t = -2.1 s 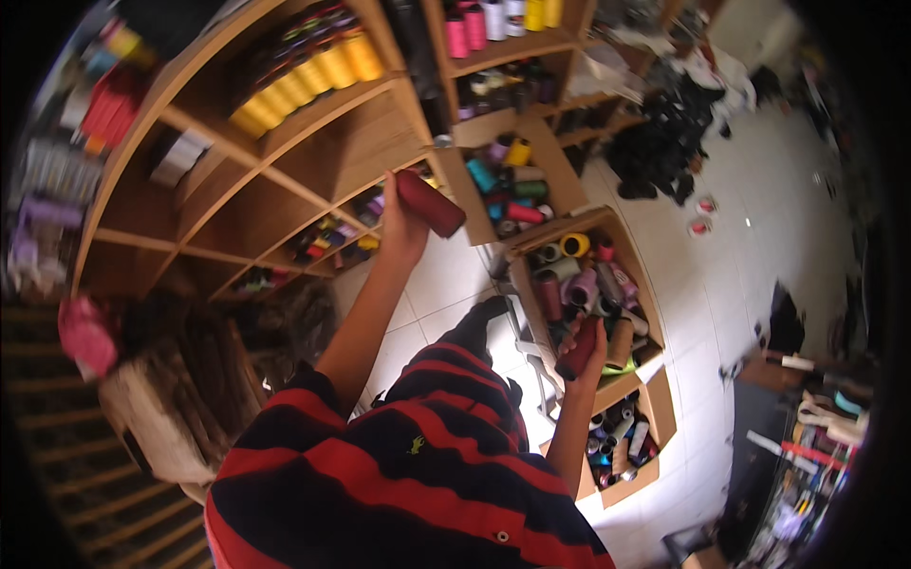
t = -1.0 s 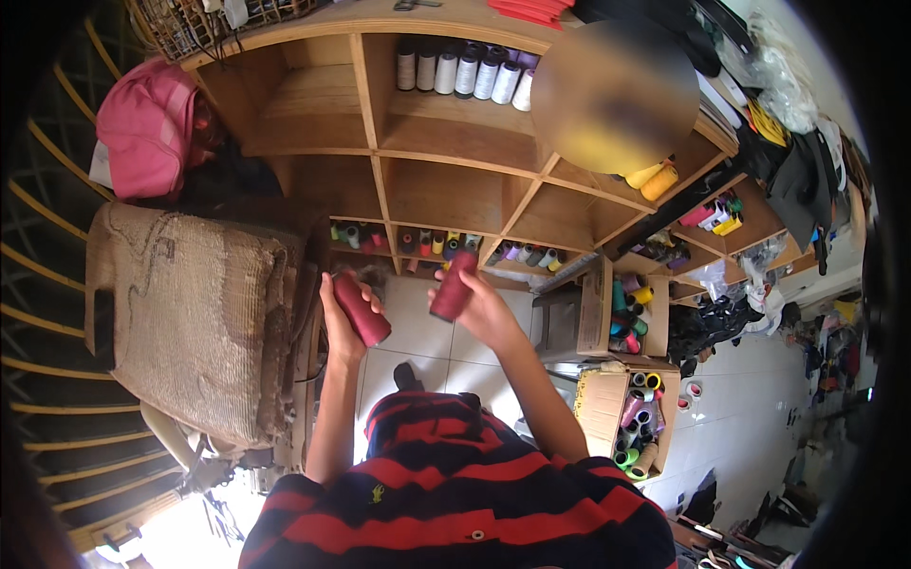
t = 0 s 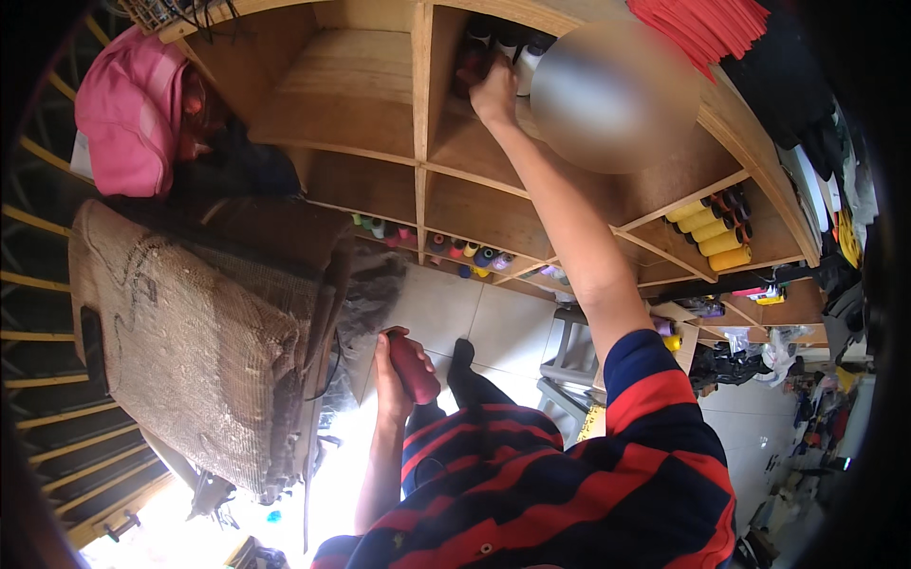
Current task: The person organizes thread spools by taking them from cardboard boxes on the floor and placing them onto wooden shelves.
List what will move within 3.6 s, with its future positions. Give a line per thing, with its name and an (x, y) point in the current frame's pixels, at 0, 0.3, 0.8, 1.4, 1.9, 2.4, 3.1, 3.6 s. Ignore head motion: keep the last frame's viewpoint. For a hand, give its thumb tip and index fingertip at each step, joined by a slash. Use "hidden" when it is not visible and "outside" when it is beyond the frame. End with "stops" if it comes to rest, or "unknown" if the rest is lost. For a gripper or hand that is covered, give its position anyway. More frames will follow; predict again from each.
maroon thread spool: (413, 368) (418, 367) (438, 308) (540, 115) (523, 79) (533, 87) stops
left hand: (378, 335)/(407, 333) (381, 334)/(412, 333) (389, 273)/(429, 262) (398, 333)/(409, 314) (381, 362)/(393, 352) (490, 465)/(518, 464) outside (525, 46)/(529, 37)
right hand: (461, 69)/(484, 54) (466, 85)/(488, 68) (444, 328)/(450, 284) (516, 129)/(544, 112) (503, 93)/(533, 85) (571, 293)/(585, 283) (593, 370)/(594, 363) (567, 80)/(572, 61)

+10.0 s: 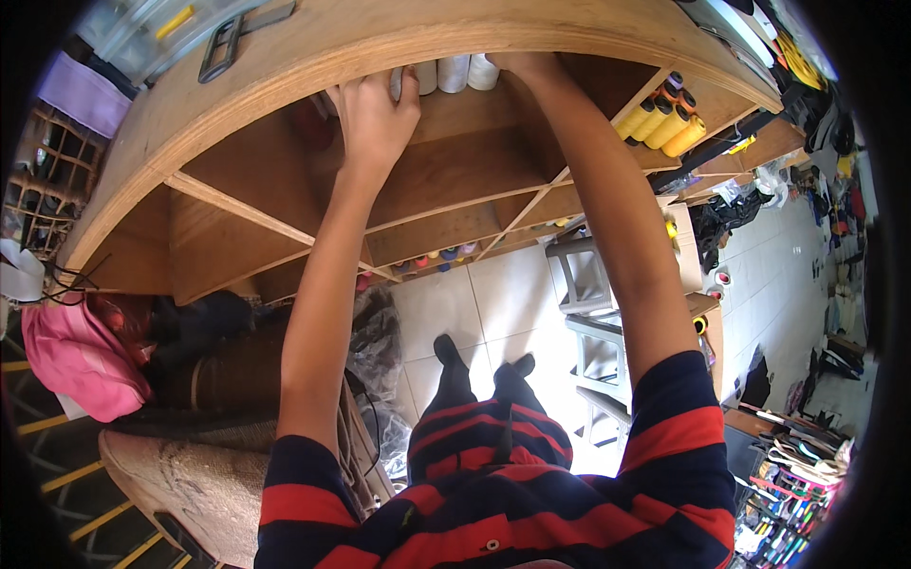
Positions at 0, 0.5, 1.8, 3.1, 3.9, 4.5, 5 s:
slim maroon thread spool: hidden hidden hidden hidden hidden (688, 469) (673, 457)
left hand: (411, 70)/(406, 58) (409, 116)/(382, 108) (515, 280)/(500, 260) (666, 347)/(672, 329) (690, 450)/(687, 449) (683, 470)/(696, 458) (668, 467)/(674, 454)

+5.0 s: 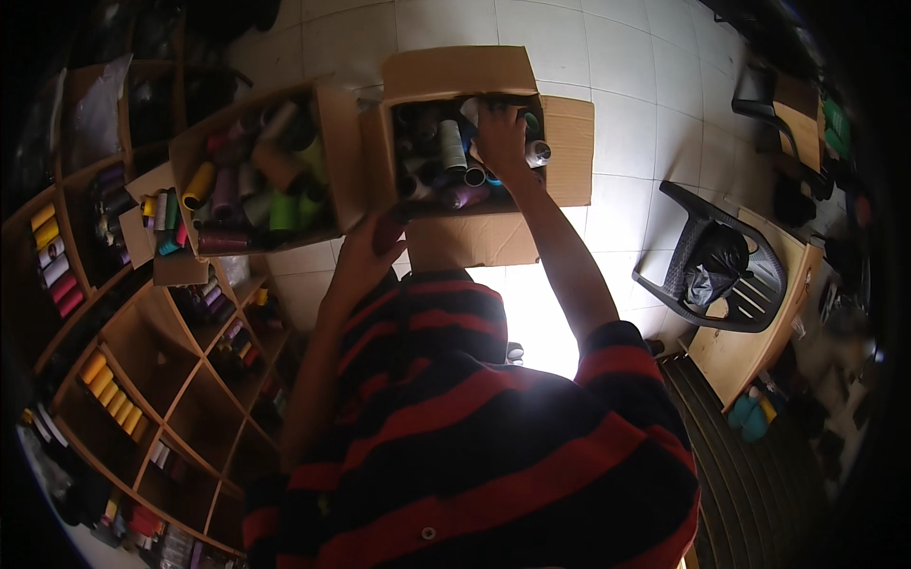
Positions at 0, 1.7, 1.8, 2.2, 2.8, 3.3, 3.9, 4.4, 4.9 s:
slim maroon thread spool: (389, 228) (381, 244) (382, 245) (385, 242) (379, 252) (378, 250) (384, 239) (390, 232) (364, 237)
large maroon thread spool: hidden hidden hidden hidden hidden hidden (504, 170) (503, 188) (445, 202)
maroon thread spool: hidden hidden hidden hidden hidden hidden (517, 140) (514, 151) (456, 168)
off-white thread spool: (477, 114) (451, 171) (458, 161) (469, 120) stops
left hand: (404, 245)/(391, 216) (396, 251)/(382, 239) (396, 252)/(382, 240) (400, 252)/(383, 236) (393, 261)/(377, 247) (394, 260)/(378, 248) (400, 249)/(383, 237) (408, 243)/(395, 233) (375, 220)/(373, 215)
right hand: (477, 133)/(487, 113) (470, 165)/(473, 158) (477, 151)/(482, 147) (498, 127)/(511, 124) (422, 204)/(441, 185) (440, 205)/(443, 192) (548, 156)/(544, 156) (549, 175)/(541, 174) (508, 177)/(502, 184)

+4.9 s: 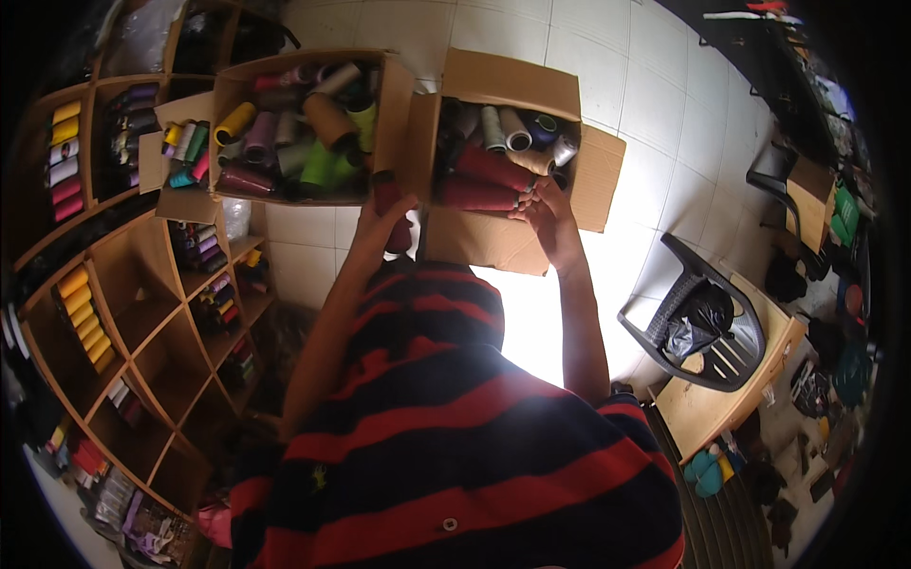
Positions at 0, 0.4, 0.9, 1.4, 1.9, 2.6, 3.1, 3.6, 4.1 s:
slim maroon thread spool: (391, 211) (347, 237) (257, 347) (222, 427) (203, 436) (191, 423) (189, 424) (185, 420) (184, 418)
large maroon thread spool: (480, 195) (388, 226) (253, 332) (192, 424) (175, 439) (169, 424) (167, 426) (163, 422) (162, 417)
maroon thread spool: (494, 168) (390, 177) (251, 298) (183, 388) (150, 417) (135, 416) (135, 407) stops
left hand: (408, 197)/(405, 192) (368, 242)/(361, 220) (248, 357)/(248, 343) (207, 442)/(204, 427) (191, 451)/(184, 438) (181, 435)/(177, 424) (179, 436)/(177, 426) (176, 432)/(174, 423) (175, 429)/(173, 420)
right hand: (542, 186)/(535, 192) (427, 197)/(427, 195) (241, 305)/(246, 286) (150, 381)/(163, 387) (144, 426)/(137, 414) (134, 417)/(123, 418) (132, 409)/(120, 412) (129, 398)/(122, 402) (148, 417)/(142, 419)

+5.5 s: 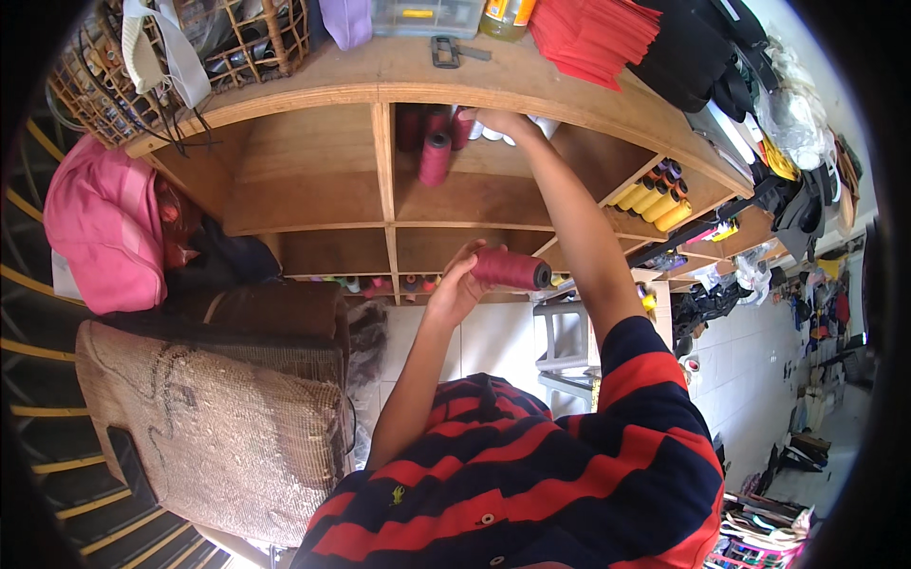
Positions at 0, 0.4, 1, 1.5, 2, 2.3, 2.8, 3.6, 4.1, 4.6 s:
maroon thread spool: (434, 159) (434, 159) (434, 159) (434, 159) (432, 163) (433, 157) (477, 137) stops
large maroon thread spool: (510, 269) (503, 268) (508, 268) (477, 218) (509, 162) (506, 150) (521, 149) (502, 140) stops
left hand: (471, 257)/(484, 241) (467, 256)/(475, 240) (472, 255)/(481, 241) (437, 225)/(447, 211) (444, 178)/(409, 162) (450, 171)/(424, 160) (488, 146)/(470, 133) (474, 163)/(468, 155) (449, 159)/(447, 152) (487, 183)/(490, 176)
right hand: (458, 117)/(461, 99) (453, 121)/(461, 93) (438, 118)/(438, 91) (488, 177)/(477, 159) (497, 179)/(506, 162) (492, 167)/(507, 157) (502, 167)/(519, 157) (486, 148)/(506, 137) (491, 164)/(506, 148) (458, 275)/(457, 260)

